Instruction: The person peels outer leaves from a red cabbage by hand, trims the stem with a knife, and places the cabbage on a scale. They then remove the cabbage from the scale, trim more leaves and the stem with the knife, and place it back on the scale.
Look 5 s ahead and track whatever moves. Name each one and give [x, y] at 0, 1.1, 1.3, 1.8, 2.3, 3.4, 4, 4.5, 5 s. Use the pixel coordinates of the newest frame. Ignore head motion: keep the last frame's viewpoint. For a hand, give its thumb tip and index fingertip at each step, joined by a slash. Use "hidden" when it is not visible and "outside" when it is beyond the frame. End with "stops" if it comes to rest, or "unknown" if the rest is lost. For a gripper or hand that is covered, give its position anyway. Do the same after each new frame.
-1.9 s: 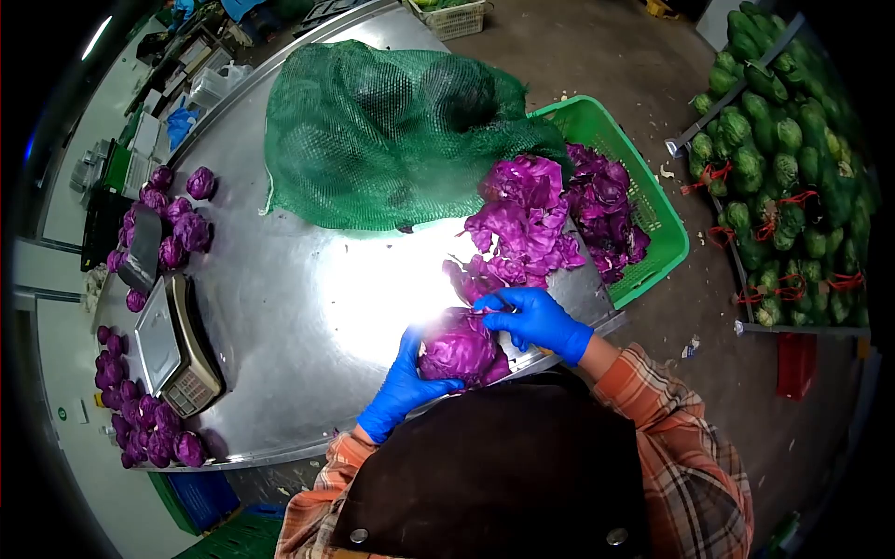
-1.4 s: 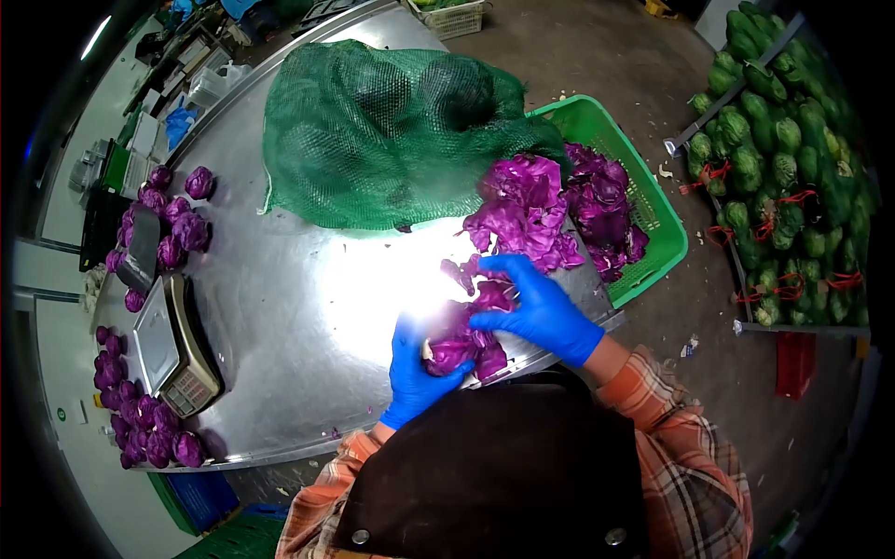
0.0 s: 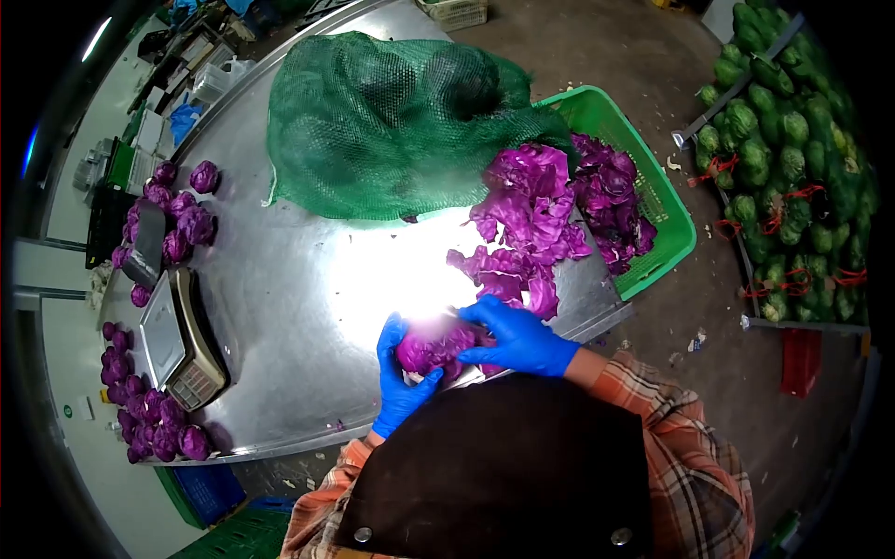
red cabbage: [435, 347] [424, 345] [425, 346] [423, 350] [380, 368] [156, 360] [157, 352] stops
curved knife with wooden handle: hidden hidden [461, 319] [487, 308] [508, 298] [438, 310] [305, 342] stops
pile of purple cabbage leaves: [529, 217] [529, 217] [529, 217] [529, 217] [525, 218] [531, 185] stops
left hand: [444, 370]/[397, 326] [438, 370]/[391, 313] [438, 368]/[393, 313] [430, 373]/[390, 320] [388, 371]/[399, 337] [162, 356]/[141, 360] [169, 373]/[143, 369] [236, 407]/[222, 393] [177, 379]/[148, 373]
right hand: [466, 358]/[463, 317] [448, 353]/[436, 315] [460, 330]/[449, 315] [493, 291]/[483, 258] [482, 263]/[470, 260] [435, 325]/[430, 320] [304, 352]/[307, 353] [299, 344]/[303, 348] [301, 342]/[306, 346]

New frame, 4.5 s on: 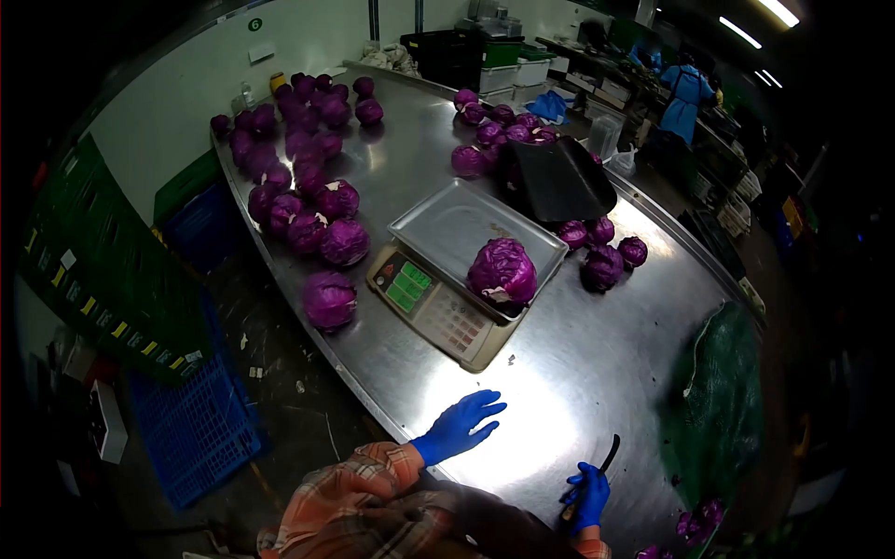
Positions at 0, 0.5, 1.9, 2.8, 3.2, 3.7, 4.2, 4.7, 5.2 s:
red cabbage: [502, 274] [502, 274] [539, 437] [539, 486] [545, 485] [570, 487] [582, 478] [571, 480] [566, 477]
curved knife with wooden handle: [597, 472] [598, 477] [591, 490] [582, 503] [588, 502] [596, 496] [600, 489] [616, 483] [590, 490]
left hand: [494, 426]/[505, 404] [522, 350]/[533, 309] [534, 422]/[549, 420] [546, 510]/[539, 451] [555, 486]/[544, 454] [567, 515]/[597, 455] [612, 486]/[600, 478] [577, 505]/[586, 436] [581, 497]/[577, 440]
right hand: [593, 469]/[581, 468] [594, 470]/[582, 468] [585, 486]/[577, 480] [561, 514]/[574, 482] [571, 512]/[581, 481] [598, 489]/[588, 480] [596, 502]/[598, 491] [610, 496]/[619, 474] [590, 494]/[598, 475]

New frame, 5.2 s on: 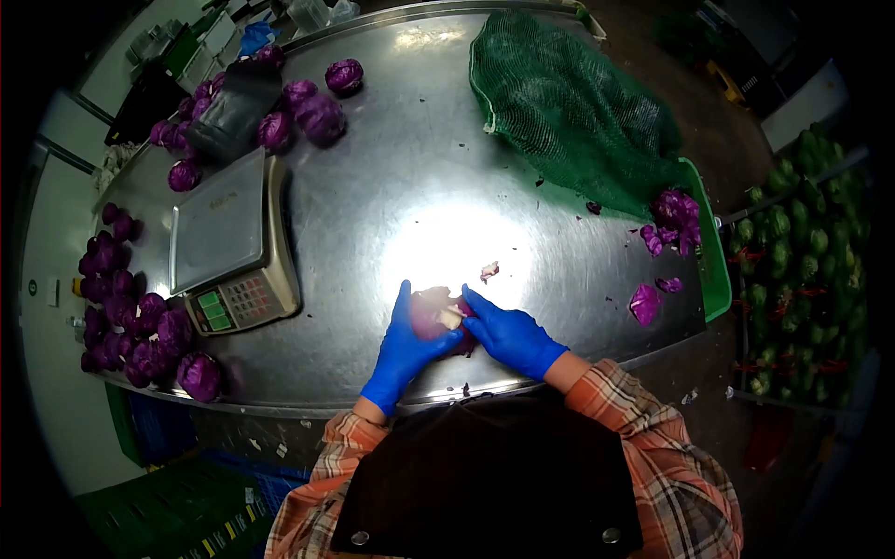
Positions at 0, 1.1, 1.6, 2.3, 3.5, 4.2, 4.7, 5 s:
red cabbage: [441, 321] [443, 330] [447, 333] [456, 340] [448, 342] [441, 341] [433, 341] [431, 341]
curved knife with wooden handle: [470, 316] [469, 309] [499, 335] [509, 347] [491, 330] [480, 348] [472, 317] [477, 261]
left hand: [458, 334]/[407, 284] [468, 349]/[410, 313] [474, 350]/[423, 319] [477, 359]/[426, 319] [477, 366]/[443, 315] [467, 353]/[427, 314] [434, 355]/[406, 309] [430, 355]/[413, 309]
right hand: [467, 323]/[467, 293] [479, 326]/[479, 294] [508, 350]/[510, 343] [511, 359]/[519, 356] [480, 350]/[467, 315] [486, 355]/[478, 334] [462, 323]/[458, 307] [465, 309]/[463, 270]

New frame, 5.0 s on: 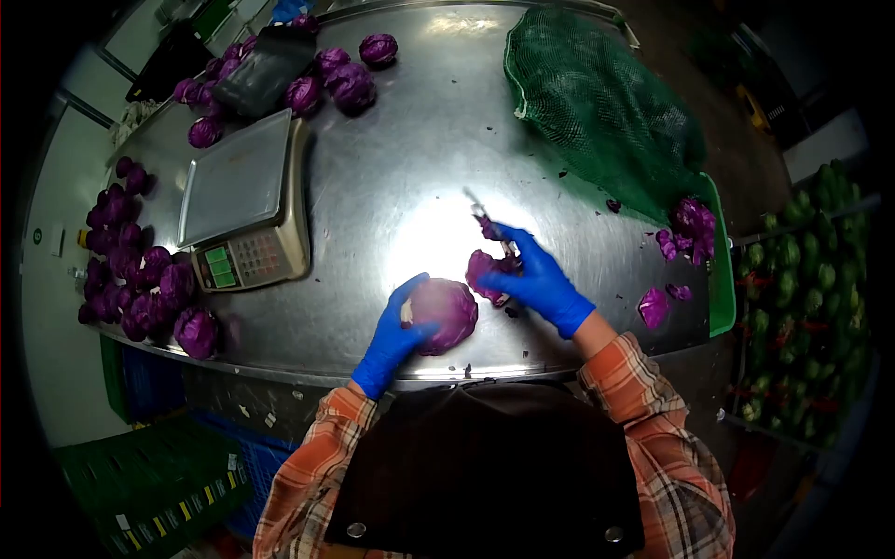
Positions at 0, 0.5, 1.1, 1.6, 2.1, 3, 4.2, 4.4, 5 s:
red cabbage: [441, 316] [437, 308] [462, 319] [466, 321] [470, 323] [469, 320] [431, 349] [429, 347] [444, 351]
curved knife with wooden handle: [498, 238] [469, 271] [469, 276] [493, 298] [509, 305] [512, 298] [531, 285] [482, 331] [497, 323]
left hand: [439, 329]/[425, 282] [426, 308]/[423, 278] [477, 336]/[461, 287] [491, 337]/[466, 286] [485, 334]/[462, 291] [479, 323]/[453, 288] [400, 333]/[425, 312] [395, 324]/[427, 313] [422, 329]/[445, 307]
right hand: [480, 284]/[483, 246] [460, 310]/[464, 281] [468, 313]/[471, 283] [502, 318]/[498, 288] [499, 318]/[500, 283] [506, 307]/[504, 261] [507, 313]/[513, 262] [453, 365]/[453, 303] [493, 347]/[489, 333]

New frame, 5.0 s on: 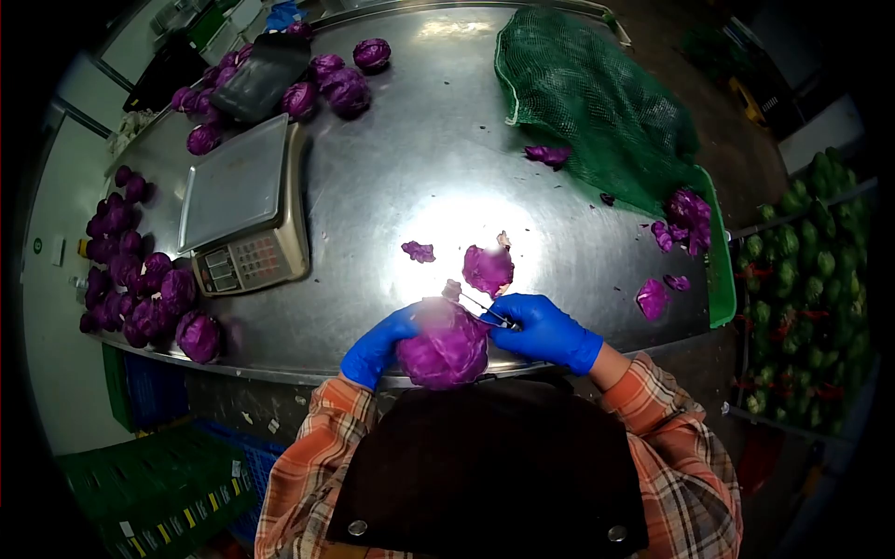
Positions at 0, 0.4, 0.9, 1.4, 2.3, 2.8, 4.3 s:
red cabbage: [442, 345] [456, 353] [467, 355] [436, 344] [419, 313] [413, 314] [232, 173]
curved knife with wooden handle: [494, 314] [546, 230] [523, 275] [484, 323] [559, 271] [457, 271] [579, 268]
long purple leaf strip: hidden [523, 368] [541, 328] [547, 193] stops
left hand: [419, 322]/[442, 302] [434, 322]/[480, 314] [469, 322]/[504, 317] [394, 317]/[431, 314] [452, 323]/[448, 297] [448, 346]/[440, 305] [295, 260]/[269, 259]
right hand: [490, 338]/[486, 325] [540, 263]/[535, 242] [508, 290]/[501, 278] [461, 342]/[454, 314] [557, 308]/[548, 295] [449, 314]/[433, 285] [565, 267]/[564, 253]

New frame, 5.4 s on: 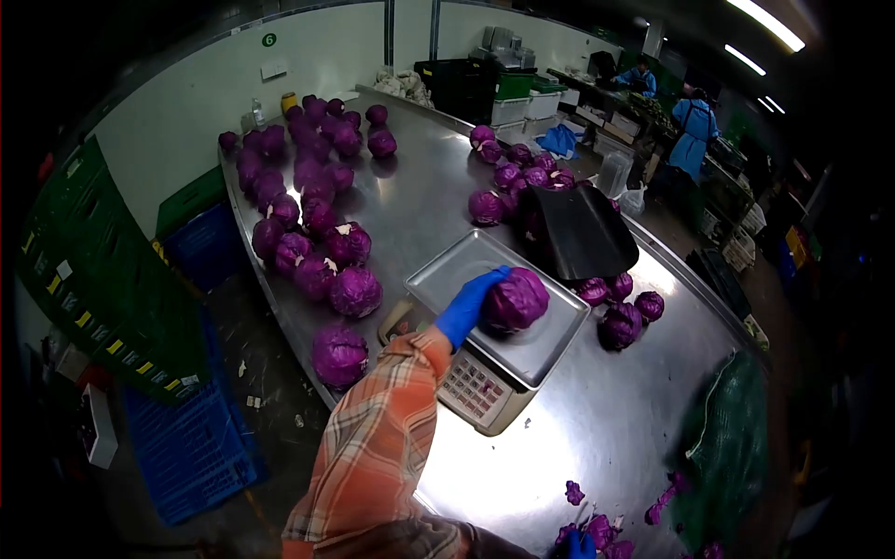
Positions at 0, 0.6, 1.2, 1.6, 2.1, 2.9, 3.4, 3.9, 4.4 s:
red cabbage: [513, 299] [315, 239] hidden hidden hidden hidden hidden hidden hidden
dark unpeeled red cabbage: hidden hidden hidden hidden hidden hidden hidden [747, 499] [703, 546]
green mesh sack of cabbages: [724, 450] [724, 450] [724, 450] [724, 450] [724, 450] [724, 450] [715, 486] [739, 523] [739, 523]
left hand: [498, 269]/[511, 270] [279, 238]/[292, 236] [539, 434]/[549, 429] [638, 532]/[658, 502] outside [718, 549]/[735, 537] [696, 520]/[687, 512] [760, 500]/[752, 495] [722, 529]/[722, 520]
right hand: [575, 532]/[568, 537] [574, 532]/[572, 534] [569, 538]/[568, 536] outside outside outside outside outside outside

